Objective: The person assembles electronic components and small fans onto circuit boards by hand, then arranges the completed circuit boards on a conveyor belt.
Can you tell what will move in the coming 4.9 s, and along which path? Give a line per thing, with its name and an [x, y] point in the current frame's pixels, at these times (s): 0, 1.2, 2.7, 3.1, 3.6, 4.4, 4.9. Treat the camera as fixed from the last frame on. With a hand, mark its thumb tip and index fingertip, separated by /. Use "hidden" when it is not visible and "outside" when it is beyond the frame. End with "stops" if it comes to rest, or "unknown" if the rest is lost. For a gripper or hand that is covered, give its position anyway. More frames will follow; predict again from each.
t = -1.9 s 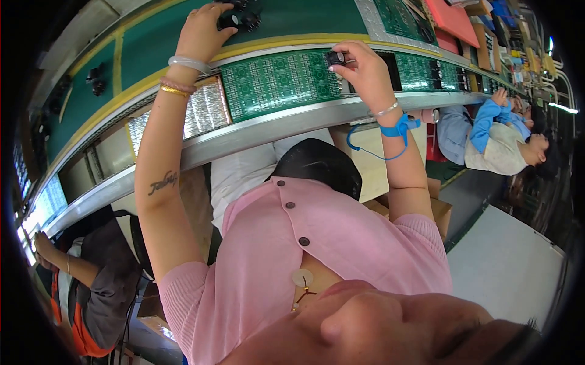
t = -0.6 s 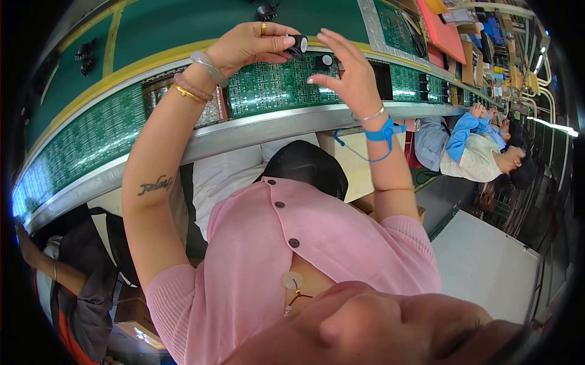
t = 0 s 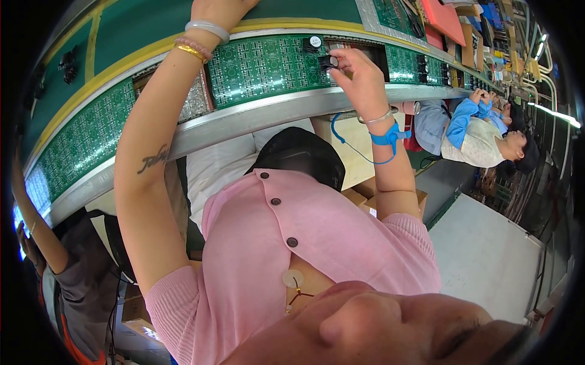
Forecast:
green circuit board panel: [270, 68] [270, 68] [270, 68] [270, 68] [270, 68] [346, 57] [409, 67]
green circuit board panel: [93, 130] [93, 130] [93, 130] [93, 130] [93, 130] [100, 120] [287, 60]
green circuit board panel: [37, 187] [37, 187] [37, 187] [37, 187] [37, 187] [48, 167] [195, 86]
small black fan with wire: [314, 43] [314, 43] [314, 43] [314, 43] [314, 43] [379, 47] [425, 60]
small black fan with wire: [329, 62] [316, 60] [316, 60] [316, 60] [316, 60] [381, 60] [426, 69]
small black fan with wire: hidden [290, 45] [325, 79] [327, 79] [325, 76] [380, 73] [426, 79]
left hand: [257, 0]/outside [281, 48]/[289, 25] [265, 30]/[271, 25] unknown
right hand: [332, 72]/[334, 56] [298, 73]/[311, 38] [330, 88]/[326, 73] [326, 87]/[323, 73] [322, 90]/[324, 71] [282, 103]/[284, 74] [365, 71]/[368, 59]

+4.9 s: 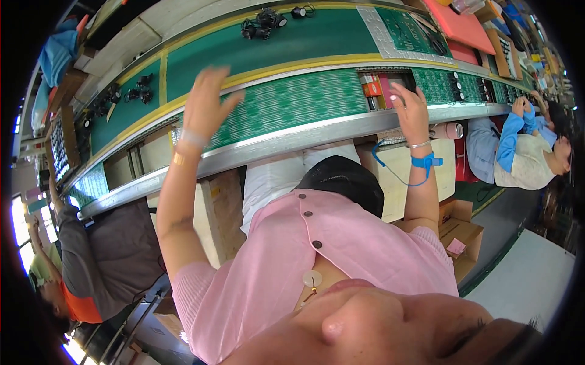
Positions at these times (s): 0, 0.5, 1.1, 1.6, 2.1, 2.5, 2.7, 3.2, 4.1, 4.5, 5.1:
green circuit board panel: [315, 96] [329, 97] stops
small black fan with wire: hidden [258, 53] [366, 78] [363, 74] [365, 74] [362, 75] [360, 75] stops
small black fan with wire: hidden hidden [261, 30] [293, 50] [304, 66] [306, 67] [319, 83] [376, 91] [366, 88] stops
small black fan with wire: hidden hidden hidden hidden hidden hidden hidden hidden [291, 55] [311, 65] [309, 69]
left hand: [239, 95]/[224, 72] [257, 64]/[250, 50] [262, 37]/[267, 22] [283, 48]/[284, 40] [301, 66]/[308, 54] [305, 67]/[313, 63] [321, 76]/[317, 89] [260, 28]/[251, 15] [282, 54]/[293, 47] [301, 64]/[314, 61] [307, 67]/[315, 65]
right hand: [389, 97]/[391, 86] [303, 83]/[296, 69] [371, 87]/[366, 70] [365, 80]/[363, 69] [368, 80]/[366, 69] [365, 86]/[361, 65] [324, 111]/[324, 68] [375, 100]/[377, 84] [368, 99]/[367, 85] stops

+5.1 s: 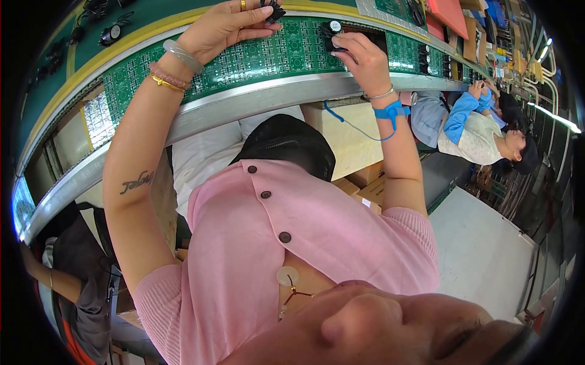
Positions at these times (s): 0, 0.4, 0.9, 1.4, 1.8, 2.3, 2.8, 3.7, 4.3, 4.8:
small black fan with wire: [272, 11] [302, 58] [345, 68] [322, 81] [327, 81] [345, 67] [341, 61] stops
left hand: [271, 9]/[280, 7] [301, 57]/[305, 50] [289, 31]/[293, 20] [312, 82]/[318, 77] [315, 90]/[316, 72] [298, 45]/[302, 36] unknown
right hand: [334, 55]/[334, 43] [322, 86]/[341, 51] [345, 79]/[354, 57] [323, 94]/[329, 68] [327, 97]/[334, 73] [344, 78]/[348, 61] [342, 70]/[343, 56] stops

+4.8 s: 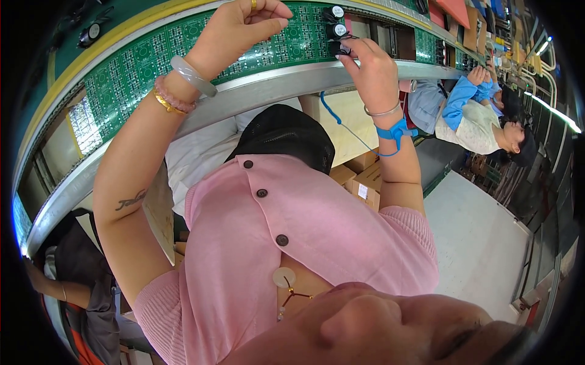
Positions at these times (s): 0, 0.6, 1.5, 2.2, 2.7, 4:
green circuit board panel: [285, 36] [285, 36] [301, 35] [304, 28] [357, 31] [405, 42]
green circuit board panel: [140, 78] [140, 78] hidden [181, 57] [165, 64] [260, 40]
small black fan with wire: [335, 13] [335, 13] [335, 11] [357, 15] [395, 25] [424, 36]
small black fan with wire: [337, 31] [337, 31] [332, 29] [354, 29] [396, 38] [424, 47]
small black fan with wire: [341, 48] [336, 45] [359, 52] [363, 48] hidden [424, 57]
left hand: [277, 27]/[280, 18] [275, 27]/[279, 19] [298, 26]/[313, 19] [135, 86]/[150, 48] [137, 111]/[125, 83] [147, 49]/[160, 31]
right hand: [342, 58]/[344, 46] [334, 58]/[340, 44] [286, 109]/[285, 92] [260, 84]/[295, 33] [402, 48]/[408, 37] [232, 79]/[229, 32]

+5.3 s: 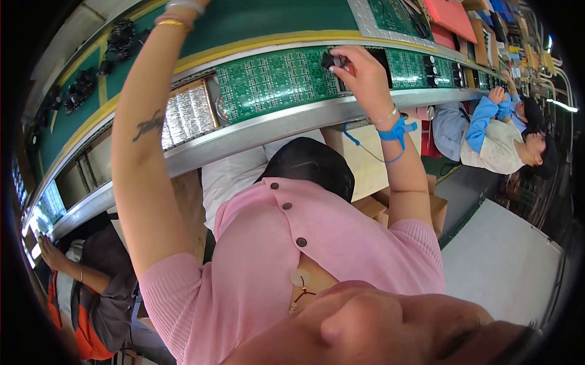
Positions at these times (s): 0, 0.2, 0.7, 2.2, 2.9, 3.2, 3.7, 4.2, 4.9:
small black fan with wire: [332, 61] [324, 57] [323, 58] stops
small black fan with wire: hidden hidden [248, 42] [327, 70] [326, 71] stops
small black fan with wire: hidden hidden hidden [246, 49] [255, 56] [259, 56] [290, 99] [338, 95] [328, 92]
left hand: outside outside [230, 41]/[241, 37] [242, 32]/[260, 35] [260, 58]/[272, 45] [261, 57]/[274, 48] [289, 110]/[295, 84] [257, 132]/[255, 113] [240, 137]/[243, 126]
right hand: [334, 74]/[335, 58] [329, 65]/[324, 52] [328, 62]/[318, 50] [332, 81]/[333, 69] [329, 81]/[331, 70] unknown

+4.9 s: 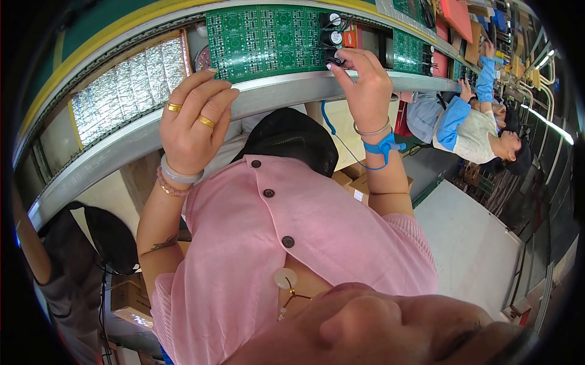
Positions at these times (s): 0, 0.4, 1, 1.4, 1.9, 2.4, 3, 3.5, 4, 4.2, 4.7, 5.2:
green circuit board panel: [271, 42] [271, 42] [286, 49] [381, 49] [423, 59] stops
green circuit board panel: hidden hidden hidden hidden hidden hidden [288, 41] [329, 41] stops
green circuit board panel: hidden hidden hidden hidden hidden hidden [125, 89] [195, 54] stops
small black fan with wire: [332, 20] [332, 20] [343, 33] [403, 42] hidden hidden [436, 51] stops
small black fan with wire: [334, 38] [334, 38] [346, 50] [402, 53] hidden hidden [434, 60] stops
small black fan with wire: [336, 60] [335, 56] [345, 74] [400, 67] hidden hidden [433, 70] stops
small black fan with wire: hidden hidden outside outside outside outside outside outside outside [378, 27] [363, 26] [363, 26]
small black fan with wire: hidden hidden outside outside outside outside outside outside hidden outside outside [316, 11]
left hand: [225, 102]/[234, 88] [225, 96]/[236, 84] [70, 128]/[47, 126] unknown
right hand: [334, 68]/[342, 56] [331, 65]/[339, 54] [225, 116]/[214, 69] [319, 71]/[323, 44] [326, 63]/[333, 36] [324, 66]/[325, 43] outside outside outside [368, 30]/[370, 15] [355, 31]/[361, 20] [352, 34]/[360, 15]

